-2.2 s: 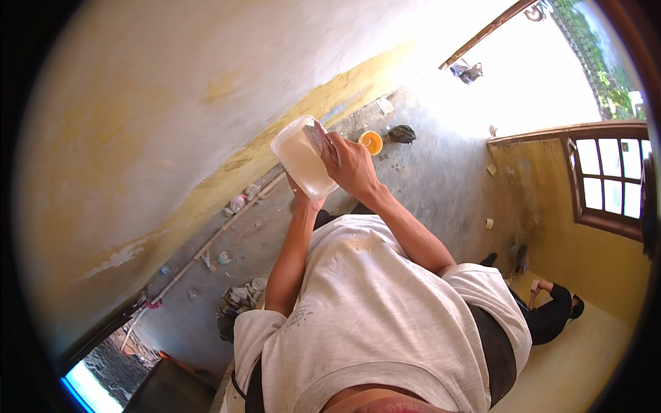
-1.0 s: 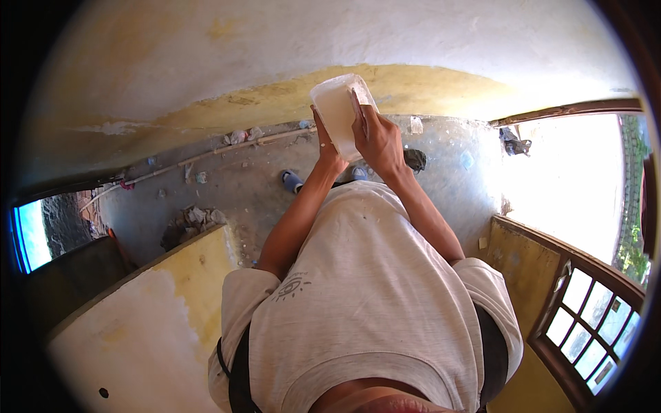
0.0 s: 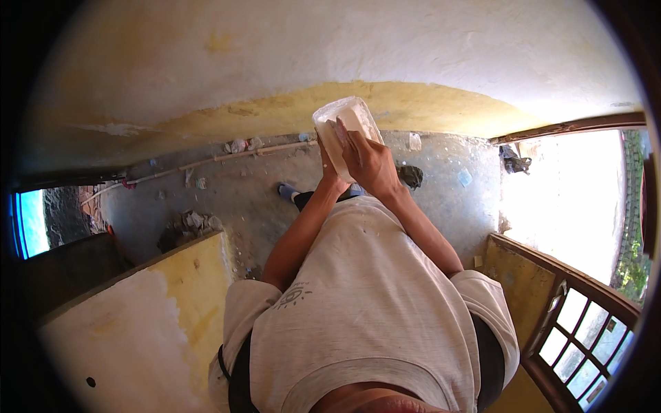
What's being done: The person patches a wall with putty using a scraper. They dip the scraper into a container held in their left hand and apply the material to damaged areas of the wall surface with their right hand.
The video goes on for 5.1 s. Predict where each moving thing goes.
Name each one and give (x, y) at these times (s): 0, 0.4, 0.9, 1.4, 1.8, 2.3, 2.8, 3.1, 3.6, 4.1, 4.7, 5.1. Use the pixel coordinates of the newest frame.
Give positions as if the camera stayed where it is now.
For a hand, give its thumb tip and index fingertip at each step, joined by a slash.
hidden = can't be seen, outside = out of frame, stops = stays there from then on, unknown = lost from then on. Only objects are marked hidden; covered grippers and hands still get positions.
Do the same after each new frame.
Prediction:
pink flat putty scraper: (337, 135) (336, 127) (346, 108) (334, 124) (332, 121) (340, 119) (342, 122) (345, 118) stops
left hand: (318, 132)/(348, 120) (314, 131)/(343, 119) (313, 122)/(339, 110) (317, 125)/(340, 112) (311, 123)/(341, 111) (318, 116)/(345, 107) (322, 120)/(347, 109) (331, 121)/(349, 109) (324, 120)/(346, 110) (317, 119)/(347, 109) (321, 124)/(346, 116) (324, 126)/(345, 116)
right hand: (352, 146)/(351, 134) (350, 137)/(348, 122) (353, 121)/(354, 111) (343, 134)/(343, 116) (342, 133)/(339, 108) (350, 126)/(351, 116) (350, 132)/(354, 123) (358, 126)/(361, 117) (357, 126)/(360, 112) (360, 125)/(360, 110) (358, 125)/(357, 117) (359, 128)/(361, 125)

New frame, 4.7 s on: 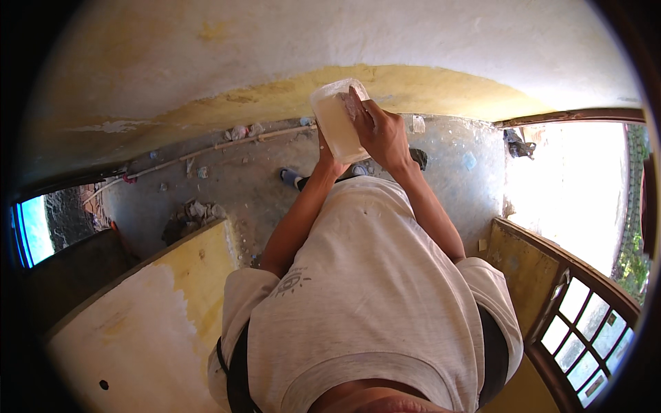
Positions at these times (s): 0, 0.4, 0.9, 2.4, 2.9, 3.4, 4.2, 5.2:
white plastic putty container: (342, 121) (345, 119) (344, 119) (245, 136) (230, 136) (243, 114) (254, 126) (279, 138)
pink flat putty scraper: (350, 107) (354, 108) (350, 111) (364, 36) (344, 75) outside (364, 43) (361, 31)
left hand: (324, 111)/(350, 102) (327, 112)/(350, 101) (327, 112)/(349, 103) (232, 145)/(245, 132) (217, 142)/(231, 131) (225, 114)/(242, 105) (239, 130)/(253, 119) (262, 147)/(276, 131)
right hand: (364, 112)/(363, 103) (365, 115)/(367, 112) (363, 121)/(364, 112) (377, 45)/(372, 44) (349, 73)/(342, 72) outside (377, 43)/(374, 43) (379, 42)/(372, 38)

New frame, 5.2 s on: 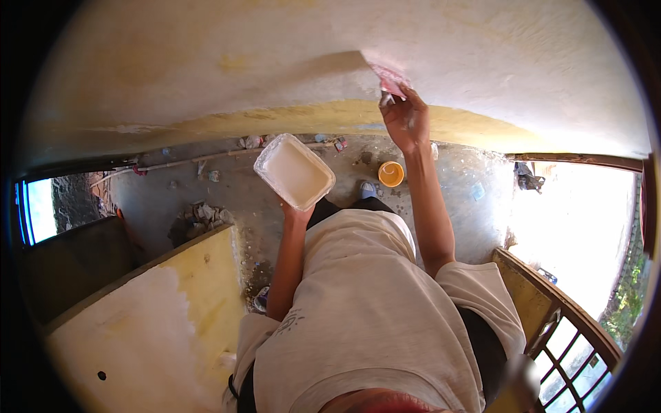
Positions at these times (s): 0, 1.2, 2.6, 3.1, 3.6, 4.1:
white plastic putty container: (294, 171) (290, 176) (310, 156) (314, 142) (297, 136) (289, 138)
pink flat putty scraper: (387, 74) (392, 106) (334, 149) (387, 116) (443, 47) (389, 90)
left hand: (277, 179)/(292, 163) (271, 184)/(287, 168) (289, 141)/(325, 133) (294, 134)/(317, 125) (276, 134)/(298, 124) (266, 141)/(286, 130)
right hand: (405, 89)/(398, 83) (400, 107)/(399, 107) (353, 151)/(348, 146) (399, 131)/(394, 126) (459, 47)/(449, 44) (400, 84)/(396, 82)

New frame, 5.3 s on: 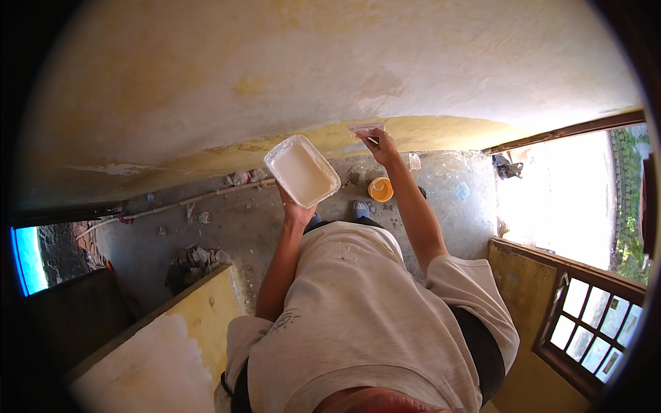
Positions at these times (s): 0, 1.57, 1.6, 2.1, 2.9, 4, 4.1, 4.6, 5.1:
white plastic putty container: (302, 171) (323, 167) (324, 169) (341, 170) (370, 173) (347, 157) (341, 154) (316, 154) (309, 154)
pink flat putty scraper: (368, 131) (372, 120) (371, 108) (417, 97) (380, 170) (399, 117) (388, 111) (437, 51) (445, 15)
left hand: (282, 176)/(299, 163) (301, 174)/(319, 159) (302, 174)/(320, 159) unknown
right hand: (372, 131)/(367, 130) (380, 113)/(375, 114) (381, 106)/(376, 107) (433, 105)/(422, 100) (395, 163)/(396, 163) (421, 126)/(410, 122) (410, 113)/(400, 110) (467, 71)/(447, 60) (472, 31)/(446, 20)

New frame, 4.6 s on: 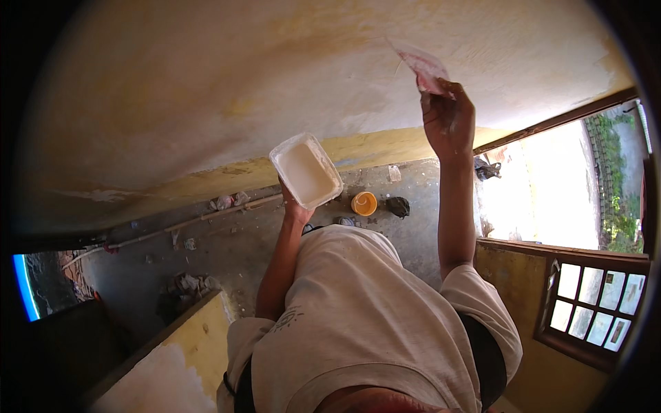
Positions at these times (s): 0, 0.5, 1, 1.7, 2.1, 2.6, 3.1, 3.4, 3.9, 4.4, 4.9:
white plastic putty container: (306, 171) (298, 172) (296, 176) (294, 181) (293, 184) (309, 176) (316, 180) (314, 184) (332, 176) (321, 187) (305, 188)
pink flat putty scraper: (422, 66) (430, 32) (384, 50) (389, 44) (383, 105) (471, 37) (363, 128) (430, 95) (427, 62) (367, 142) (386, 49)
right hand: (450, 83)/(432, 74) (455, 45)/(432, 36) (409, 45)/(387, 47) (419, 45)/(398, 43) (404, 106)/(387, 101) (491, 57)/(475, 42) (373, 124)/(365, 125) (446, 109)/(436, 106) (451, 66)/(431, 61) (380, 139)/(367, 141) (417, 51)/(394, 45)

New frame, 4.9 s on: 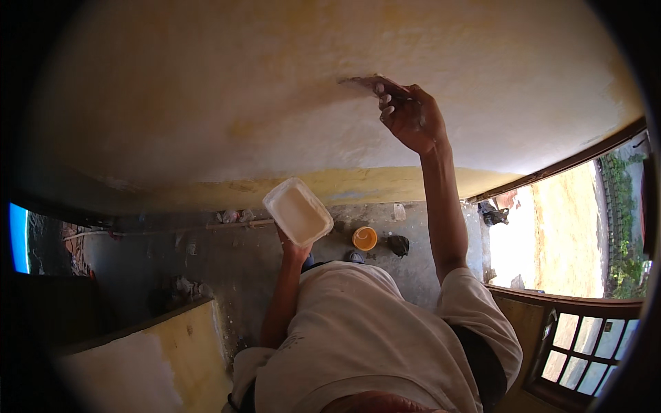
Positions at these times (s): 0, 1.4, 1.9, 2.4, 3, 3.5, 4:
white plastic putty container: (297, 213) (335, 212) (350, 214) (343, 222) (256, 217) (242, 208) (245, 213)
pink flat putty scraper: (376, 86) (359, 198) (384, 211) (387, 212) (399, 80) (296, 52) (214, 93)
left hand: (277, 218)/(292, 203) (323, 194)/(345, 190) (336, 201)/(359, 198) (328, 217)/(345, 212) (237, 216)/(256, 209) (222, 205)/(240, 196) (231, 211)/(249, 205)
right hand: (407, 87)/(383, 82) (373, 190)/(374, 197) (402, 205)/(394, 200) (397, 214)/(390, 215) (399, 108)/(414, 88) (305, 87)/(295, 66) (230, 115)/(215, 103)

